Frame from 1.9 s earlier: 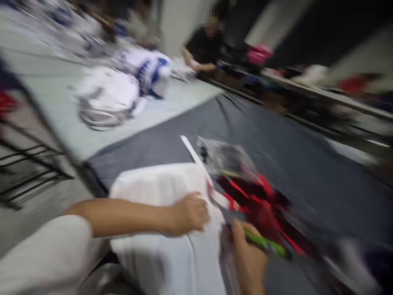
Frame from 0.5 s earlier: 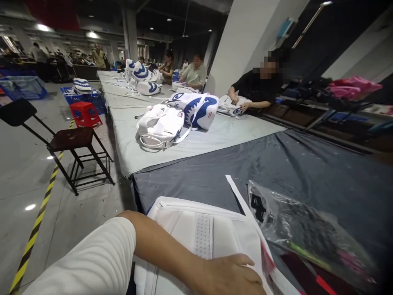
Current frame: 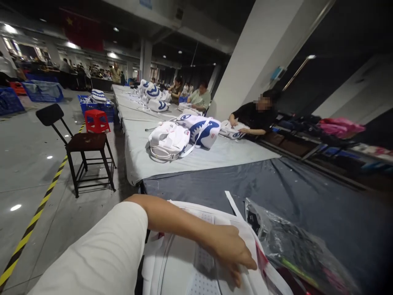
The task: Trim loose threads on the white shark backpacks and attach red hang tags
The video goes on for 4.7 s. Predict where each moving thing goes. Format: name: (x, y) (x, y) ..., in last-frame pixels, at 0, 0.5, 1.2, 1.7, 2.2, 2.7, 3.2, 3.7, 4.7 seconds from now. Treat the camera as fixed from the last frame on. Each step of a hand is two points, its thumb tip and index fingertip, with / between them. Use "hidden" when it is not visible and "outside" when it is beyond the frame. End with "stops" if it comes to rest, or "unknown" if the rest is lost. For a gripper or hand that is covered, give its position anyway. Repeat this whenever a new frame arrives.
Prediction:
white shark backpack: (203, 258) outside outside outside outside outside outside outside outside
left hand: (244, 286)/(241, 265) outside outside outside (244, 294)/(291, 288) outside (240, 289)/(277, 286) (239, 285)/(276, 286) (237, 276)/(273, 281)

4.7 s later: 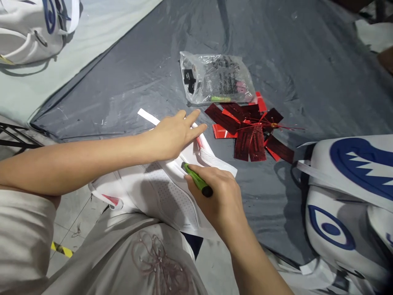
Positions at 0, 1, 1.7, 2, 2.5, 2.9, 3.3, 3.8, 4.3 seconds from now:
white shark backpack: (166, 188) (173, 213) (161, 199) (161, 196) (161, 192) (166, 191) (171, 188) (170, 190) (159, 189)
green thread trimming tool: (197, 179) (178, 187) (164, 118) (167, 118) (167, 118) (167, 120) (168, 120) (172, 125) (164, 161)
left hand: (177, 146)/(203, 127) (135, 152)/(175, 117) (146, 149)/(160, 105) (143, 146)/(159, 105) (141, 144)/(158, 108) (141, 142)/(155, 107) (136, 143)/(152, 109) (139, 142)/(157, 108) (142, 144)/(158, 110)
right hand: (187, 175)/(184, 168) (170, 186)/(167, 175) (152, 146)/(154, 118) (155, 144)/(158, 119) (156, 144)/(156, 119) (163, 146)/(155, 120) (163, 144)/(157, 115) (168, 140)/(165, 121) (156, 160)/(157, 154)

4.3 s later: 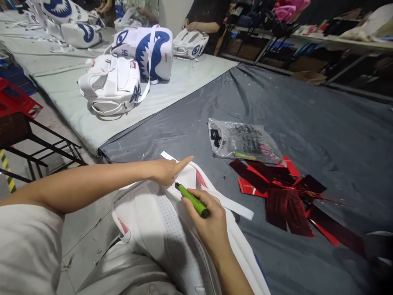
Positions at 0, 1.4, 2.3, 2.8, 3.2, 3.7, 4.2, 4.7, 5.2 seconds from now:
white shark backpack: (181, 229) (188, 236) (188, 238) (188, 240) (187, 239) (178, 220) (190, 212) stops
green thread trimming tool: (192, 200) (189, 203) (188, 201) (185, 200) (188, 202) (188, 197) (276, 202) (269, 209) (294, 217)
bunch of red hang tags: (286, 193) (286, 193) (286, 193) (286, 193) (286, 193) (286, 193) (295, 188) (308, 200) (299, 197)
left hand: (173, 180)/(191, 157) (174, 180)/(191, 157) (174, 179)/(192, 156) (174, 178)/(191, 155) (174, 177)/(191, 156) (173, 171)/(187, 155) (236, 165)/(234, 161) (271, 193)/(262, 194) (266, 191)/(258, 191)
right hand: (186, 197)/(187, 192) (181, 197)/(180, 191) (181, 199)/(180, 191) (181, 198)/(180, 191) (181, 197)/(179, 190) (182, 199)/(181, 193) (293, 183)/(286, 184) (286, 186)/(278, 188) (310, 188)/(307, 194)

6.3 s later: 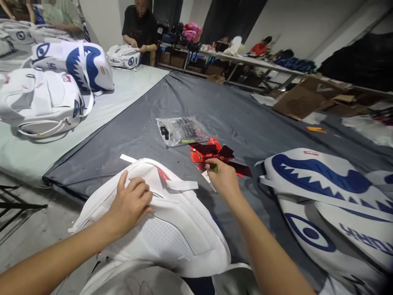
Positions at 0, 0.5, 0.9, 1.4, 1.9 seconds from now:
white shark backpack: (157, 221) (148, 205) (142, 211) stops
clear plastic bag of small parts: (181, 131) (182, 131) (188, 140) stops
left hand: (153, 205)/(151, 198) (160, 197)/(155, 195) (156, 198)/(152, 196) stops
right hand: (207, 169)/(202, 165) (167, 153)/(169, 150) (193, 160)/(193, 159) (195, 159)/(196, 154) (192, 158)/(195, 156)

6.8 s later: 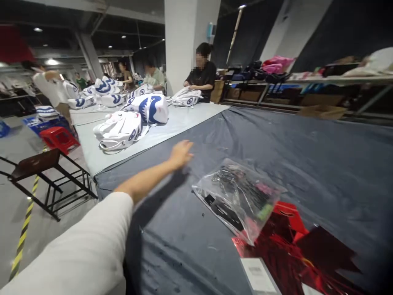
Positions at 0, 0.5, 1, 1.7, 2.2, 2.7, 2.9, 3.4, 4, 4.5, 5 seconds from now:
white shark backpack: (120, 129) (109, 128) (13, 179) (55, 246) outside outside outside (45, 274) (90, 228) (106, 208) (108, 207)
green thread trimming tool: hidden hidden (184, 282) outside outside outside outside outside outside (152, 277) (157, 259)
left hand: (201, 155)/(202, 146) (123, 149)/(121, 148) (56, 255)/(89, 228) outside/(130, 264) (104, 254)/(124, 241) (93, 271)/(104, 251) (123, 229)/(130, 216) (87, 244)/(108, 236) (135, 256)/(139, 242) (136, 242)/(140, 246) (139, 246)/(145, 243)

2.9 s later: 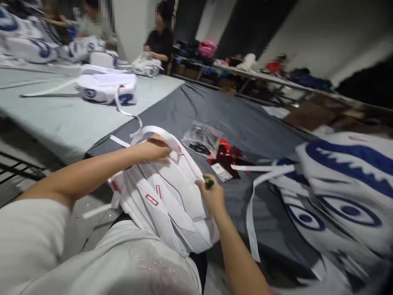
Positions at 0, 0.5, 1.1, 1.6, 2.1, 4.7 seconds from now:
white shark backpack: (167, 193) (184, 166) (168, 158) (161, 152) (163, 150) (167, 154)
green thread trimming tool: (209, 182) (211, 179) (209, 174) (206, 168) (202, 164) hidden
left hand: (171, 164)/(169, 157) (170, 167)/(174, 163) (181, 175)/(181, 168) (181, 167)/(181, 170) (183, 168)/(183, 168) (186, 164)/(195, 167)
right hand: (199, 180)/(202, 178) (201, 177)/(207, 171) (194, 168)/(196, 170) (191, 162)/(191, 167) (189, 160)/(190, 165) unknown

